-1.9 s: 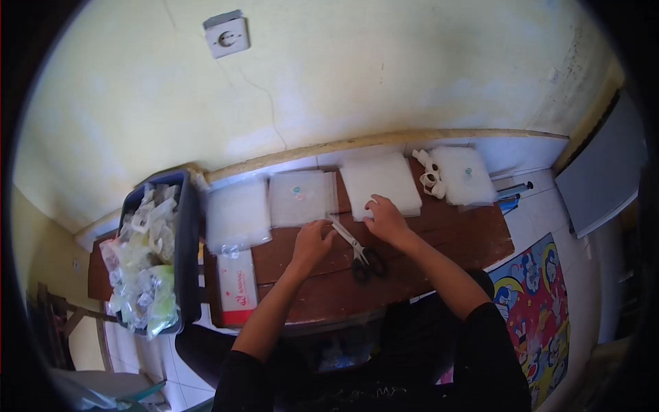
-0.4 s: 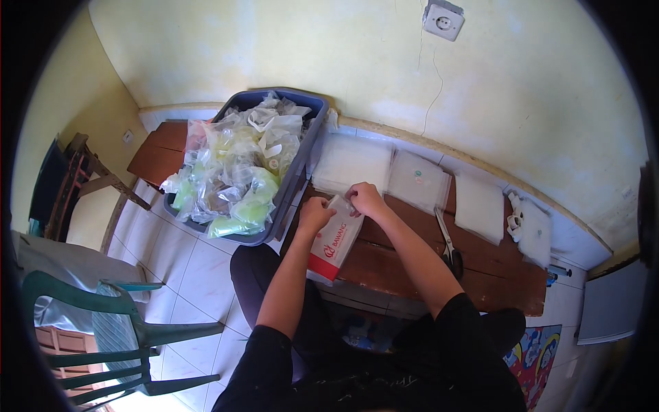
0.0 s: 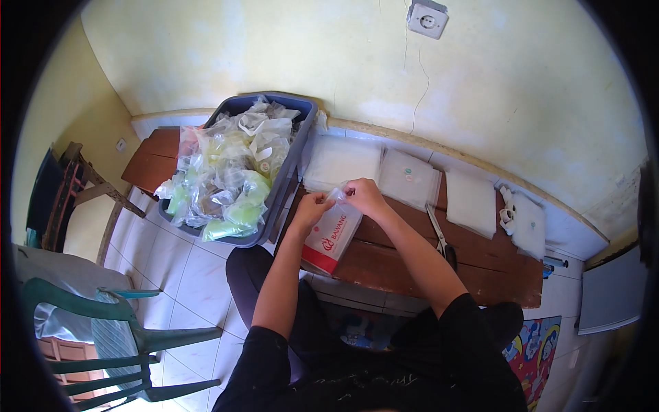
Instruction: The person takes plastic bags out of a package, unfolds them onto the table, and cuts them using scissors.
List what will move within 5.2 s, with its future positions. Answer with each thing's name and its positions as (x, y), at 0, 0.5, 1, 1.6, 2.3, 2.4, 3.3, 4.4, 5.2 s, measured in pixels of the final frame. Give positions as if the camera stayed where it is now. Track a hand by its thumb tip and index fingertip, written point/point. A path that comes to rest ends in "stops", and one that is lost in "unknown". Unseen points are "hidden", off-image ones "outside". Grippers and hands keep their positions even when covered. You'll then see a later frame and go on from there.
red and white package of plastic bags: (332, 234) (331, 233) (330, 234) (333, 236) (332, 236) (331, 236) (329, 236) (327, 249) (322, 243)
clear plastic bag: hidden hidden hidden hidden hidden hidden (347, 197) (349, 187) (367, 163)
left hand: (334, 203)/(332, 204) (335, 200)/(334, 193) (339, 204)/(339, 192) (342, 200)/(343, 191) (339, 198)/(340, 193) (338, 198)/(339, 192) (341, 199)/(342, 195) (345, 196)/(345, 198) (319, 183)/(320, 186)
right hand: (341, 200)/(344, 192) (344, 195)/(344, 191) (346, 188)/(350, 184) (349, 181)/(353, 181) (346, 188)/(349, 184) (346, 188)/(349, 183) (350, 185)/(353, 183) (345, 159)/(353, 160) (417, 111)/(413, 117)

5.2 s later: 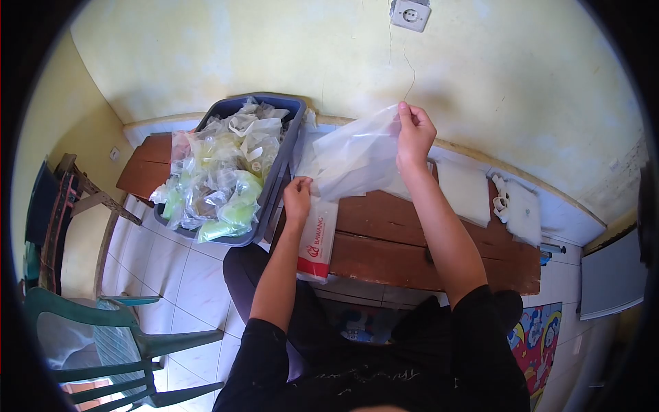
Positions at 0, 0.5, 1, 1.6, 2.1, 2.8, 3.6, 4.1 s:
clear plastic bag: (355, 157) (368, 185) (373, 185) (376, 202) (378, 233) (382, 221) (389, 213) (406, 190)
left hand: (310, 180)/(311, 183) (318, 175)/(345, 187) (338, 185)/(341, 188) (332, 194)/(338, 174) (355, 217)/(359, 212) (357, 205)/(356, 192) (355, 205)/(357, 186) (356, 188)/(359, 186)
right hand: (402, 103)/(398, 109) (413, 131)/(411, 131) (421, 165)/(422, 162) (441, 179)/(437, 175) (413, 218)/(408, 215) (418, 214)/(424, 200) (428, 202)/(427, 188) (452, 203)/(447, 198)

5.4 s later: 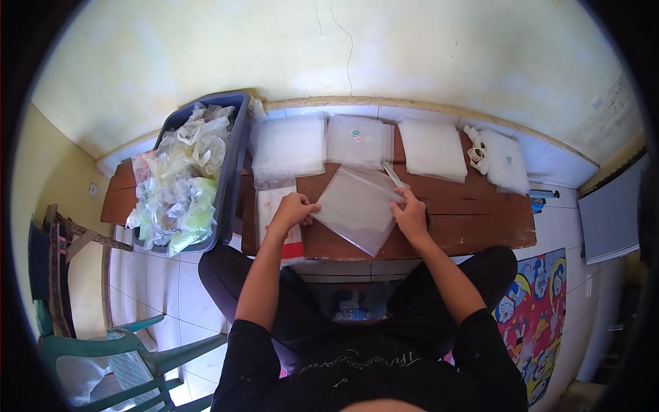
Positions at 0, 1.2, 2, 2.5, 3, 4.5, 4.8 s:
left hand: (318, 207)/(309, 212) (342, 202)/(340, 204) (337, 206)/(332, 192) (325, 201)/(309, 189) (325, 203)/(310, 189) (325, 210)/(313, 192) (324, 209)/(315, 198)
right hand: (392, 204)/(395, 193) (377, 196)/(370, 197) (388, 211)/(383, 202) (390, 206)/(395, 191) (362, 222)/(365, 199) (396, 202)/(397, 190) (383, 193)/(390, 179)

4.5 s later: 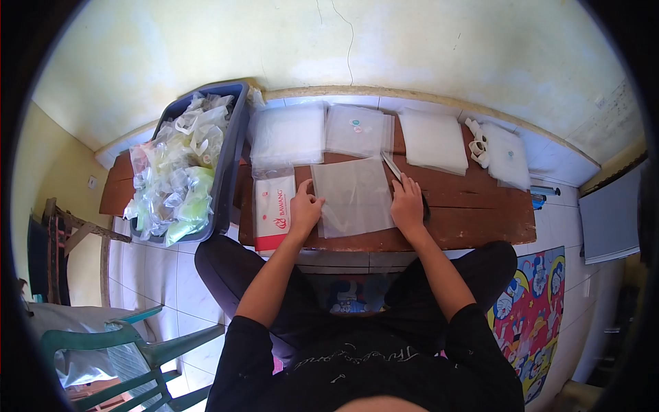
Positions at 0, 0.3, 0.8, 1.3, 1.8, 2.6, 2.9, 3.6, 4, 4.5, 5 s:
clear plastic bag: (353, 197) (352, 196) (344, 190) stops
left hand: (323, 200)/(311, 182) (322, 198)/(313, 187) (314, 191)/(310, 193) (311, 194)/(306, 198) (310, 193)/(307, 198) (310, 194)/(307, 198) (310, 194)/(306, 199) (316, 189)/(304, 173) (327, 197)/(324, 181) stops
right hand: (395, 193)/(396, 181) (382, 183)/(389, 170) (374, 170)/(376, 159) (334, 190)/(340, 168) (338, 192)/(343, 172) (336, 193)/(341, 172) (329, 193)/(333, 171) (327, 196)/(329, 175) (330, 194)/(330, 175) (340, 189)/(343, 169) (344, 189)/(345, 168)

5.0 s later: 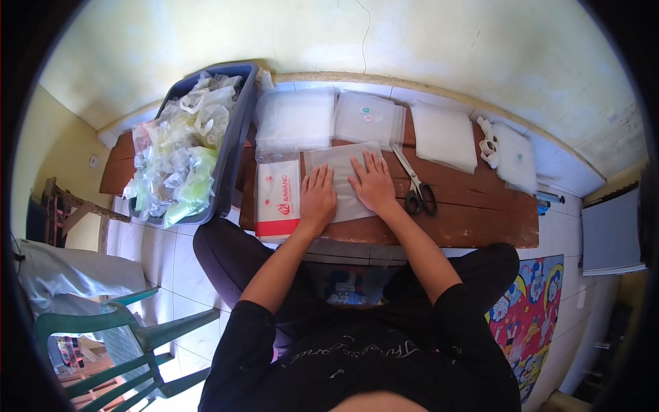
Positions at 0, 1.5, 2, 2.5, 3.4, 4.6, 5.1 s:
black-handled scissors: (415, 181) (415, 181) (415, 181) (415, 181) (416, 182) (415, 199) (425, 237)
left hand: (333, 188)/(330, 169) (331, 178)/(332, 164) (348, 177)/(348, 159) (348, 179)/(347, 160) unknown
right hand: (350, 178)/(353, 157) (349, 178)/(352, 157) (351, 177)/(353, 157) (352, 176)/(352, 156) (392, 182)/(398, 168) (412, 223)/(421, 199) (426, 265)/(433, 236)

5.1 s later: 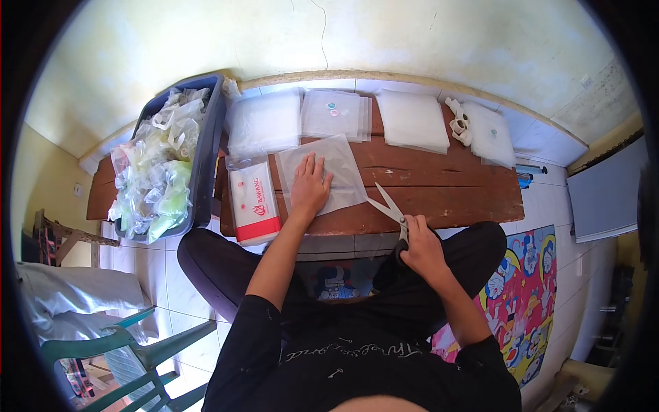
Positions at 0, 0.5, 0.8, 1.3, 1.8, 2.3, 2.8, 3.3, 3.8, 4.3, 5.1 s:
black-handled scissors: (403, 221) (404, 228) (399, 224) (382, 209) (374, 201) (380, 208) (385, 215) (382, 209) (386, 219) (380, 210) (378, 211)
right hand: (406, 248)/(409, 219) (408, 253)/(410, 225) (404, 251)/(406, 223) (383, 237)/(388, 207) (374, 225)/(381, 198) (377, 235)/(388, 206) (383, 241)/(391, 215) (382, 233)/(389, 210) (387, 242)/(393, 220) (378, 236)/(385, 214) (377, 236)/(385, 214)

